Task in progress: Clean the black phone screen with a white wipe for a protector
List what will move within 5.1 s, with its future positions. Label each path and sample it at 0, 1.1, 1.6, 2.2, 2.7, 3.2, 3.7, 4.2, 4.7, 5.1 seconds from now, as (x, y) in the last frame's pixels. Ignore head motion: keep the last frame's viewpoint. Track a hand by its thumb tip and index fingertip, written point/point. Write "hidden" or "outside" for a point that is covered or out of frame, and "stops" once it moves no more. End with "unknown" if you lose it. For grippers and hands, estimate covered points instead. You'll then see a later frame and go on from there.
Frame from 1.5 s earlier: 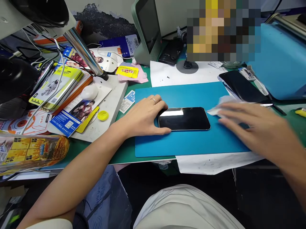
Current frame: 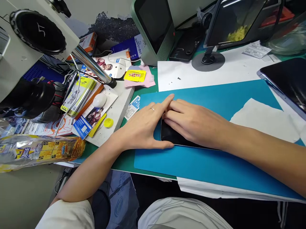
white wipe: (263, 120) (263, 120) (263, 120) (263, 120) (263, 120) (263, 120) (258, 126) (214, 141) (217, 141) (207, 130)
black-edged glass screen protector: (184, 138) (183, 138) (185, 139) (195, 131) (192, 106) stops
left hand: (172, 143)/(177, 93) (172, 143)/(174, 90) (172, 143)/(176, 93) (176, 141)/(177, 112) (170, 122)/(164, 91) (179, 141)/(170, 119) (177, 133)/(169, 118) (177, 156)/(170, 120) (177, 153)/(168, 120) (178, 148)/(167, 122)
right hand: (167, 120)/(163, 120) (165, 115)/(161, 119) (169, 118)/(163, 121) (230, 150)/(214, 126) (259, 103)/(252, 87) (263, 147)/(247, 131) (258, 138)/(254, 138) (225, 169)/(210, 150) (199, 179)/(203, 135) (188, 168)/(192, 129)

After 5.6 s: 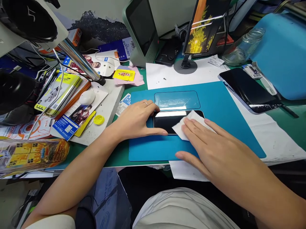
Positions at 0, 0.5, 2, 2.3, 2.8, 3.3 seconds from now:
white wipe: (190, 123) (176, 119) (164, 118) (171, 129) (194, 125) (197, 126)
left hand: (170, 134)/(158, 115) (159, 108)/(157, 117) (154, 100)/(158, 107) (154, 100)/(159, 108) (156, 104)/(159, 115) (154, 103)/(155, 117)
right hand: (176, 149)/(178, 123) (154, 158)/(164, 117) (141, 158)/(148, 122) (150, 166)/(157, 127) (173, 160)/(178, 123) (182, 163)/(187, 123)

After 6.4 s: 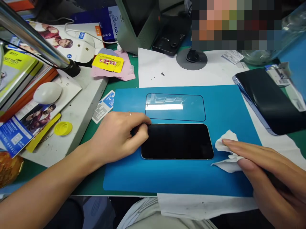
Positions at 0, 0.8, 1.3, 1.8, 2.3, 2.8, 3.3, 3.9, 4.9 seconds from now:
white wipe: (229, 153) (203, 158) (204, 156) (199, 149) (200, 137) (187, 140) (194, 148) (222, 145) (205, 137)
right hand: (239, 161)/(229, 145) (185, 187)/(192, 146) (180, 187)/(192, 143) (187, 179)/(189, 142) (174, 178)/(186, 154) (162, 179)/(179, 142) (198, 179)/(184, 165) (259, 138)/(253, 114) (166, 199)/(177, 142)

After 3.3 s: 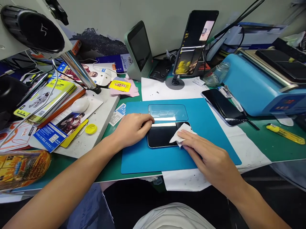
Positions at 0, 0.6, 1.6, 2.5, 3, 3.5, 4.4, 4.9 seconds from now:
white wipe: (182, 135) (197, 131) (188, 127) (190, 142) (190, 140) (185, 139) (180, 140) (167, 139)
right hand: (186, 149)/(178, 144) (211, 122)/(208, 112) (169, 170)/(172, 129) (176, 181)/(180, 134) (173, 167)/(175, 130) (170, 163)/(172, 133) (165, 159)/(164, 136) (155, 161)/(155, 133)

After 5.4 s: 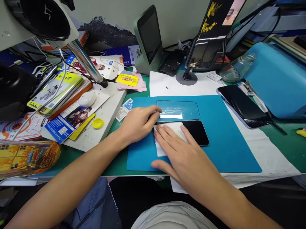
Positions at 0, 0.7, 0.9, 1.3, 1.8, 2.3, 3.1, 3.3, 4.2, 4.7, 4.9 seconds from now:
white wipe: (170, 137) (167, 135) (173, 145) (190, 136) (200, 139) (176, 141) (221, 139) stops
black-edged glass screen protector: (178, 109) (178, 109) (178, 109) (178, 109) (178, 109) (178, 109) (178, 109) (178, 110) (182, 132) stops
left hand: (157, 113)/(161, 114) (154, 110)/(158, 111) (156, 110)/(159, 111) (155, 111)/(159, 112) (156, 110)/(159, 112) (155, 110)/(158, 112) (148, 113)/(152, 111) (150, 113)/(154, 108) (171, 150)/(169, 120) (169, 148)/(166, 124) (170, 147)/(165, 125)
right hand: (152, 162)/(153, 133) (146, 164)/(153, 130) (150, 180)/(154, 140) (167, 162)/(168, 128) (183, 163)/(188, 130) (180, 155)/(159, 141) (194, 114)/(195, 104) (182, 109)/(191, 103) (199, 145)/(190, 118) (200, 144)/(189, 124) (201, 141)/(190, 124)

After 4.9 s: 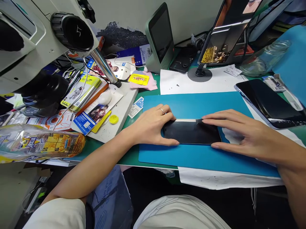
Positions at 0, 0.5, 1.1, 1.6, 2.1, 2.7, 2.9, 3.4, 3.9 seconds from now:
black-edged glass screen protector: (192, 132) (192, 131) (191, 131) (192, 131) (192, 131) (186, 130) (187, 131) (190, 131) (190, 131)
right hand: (214, 139)/(202, 122) (214, 141)/(202, 124) (214, 142)/(203, 119) (215, 144)/(204, 116) (214, 141)/(204, 118) (181, 177)/(170, 136) (198, 173)/(182, 134) (246, 158)/(220, 131) (243, 144)/(238, 138)

